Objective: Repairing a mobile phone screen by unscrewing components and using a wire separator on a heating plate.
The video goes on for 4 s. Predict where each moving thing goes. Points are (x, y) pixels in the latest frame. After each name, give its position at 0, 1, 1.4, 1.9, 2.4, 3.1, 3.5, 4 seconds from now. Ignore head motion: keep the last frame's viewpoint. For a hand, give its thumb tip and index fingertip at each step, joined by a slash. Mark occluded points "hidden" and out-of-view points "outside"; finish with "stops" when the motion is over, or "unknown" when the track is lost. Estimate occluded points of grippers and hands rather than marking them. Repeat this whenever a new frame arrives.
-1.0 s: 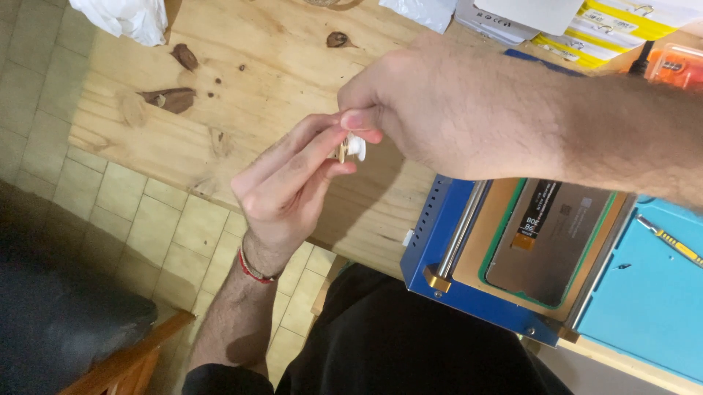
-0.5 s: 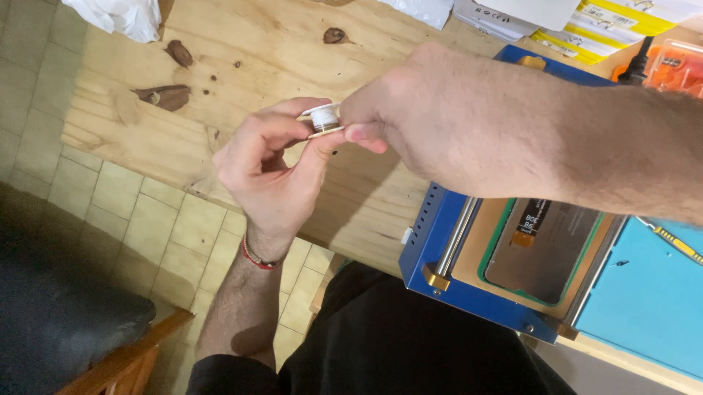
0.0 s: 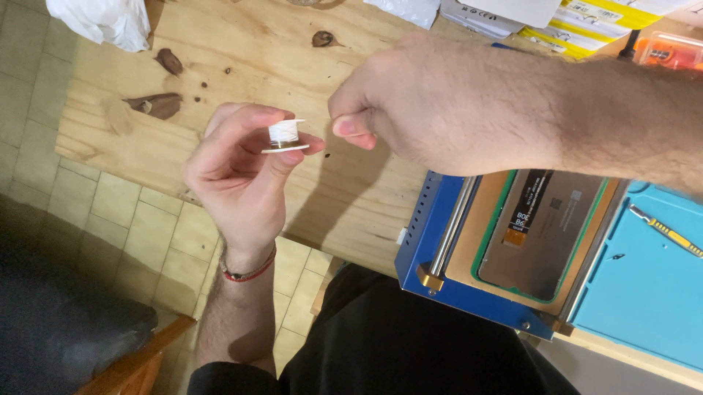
small white spool of separator wire: (285, 135) (192, 157) (185, 138) (192, 131) (239, 159) (278, 85) (302, 131) hidden
left hand: (303, 141)/(283, 120) (199, 174)/(168, 145) (200, 148)/(175, 124) (205, 145)/(170, 124) (235, 170)/(228, 135) (279, 103)/(259, 77) (295, 151)/(295, 110) (355, 135)/(347, 122)
right hand: (353, 121)/(390, 153) (248, 159)/(273, 177) (248, 141)/(284, 175) (246, 144)/(282, 170) (241, 119)/(283, 163) (331, 102)/(336, 143) (336, 98)/(373, 138) (402, 132)/(423, 153)

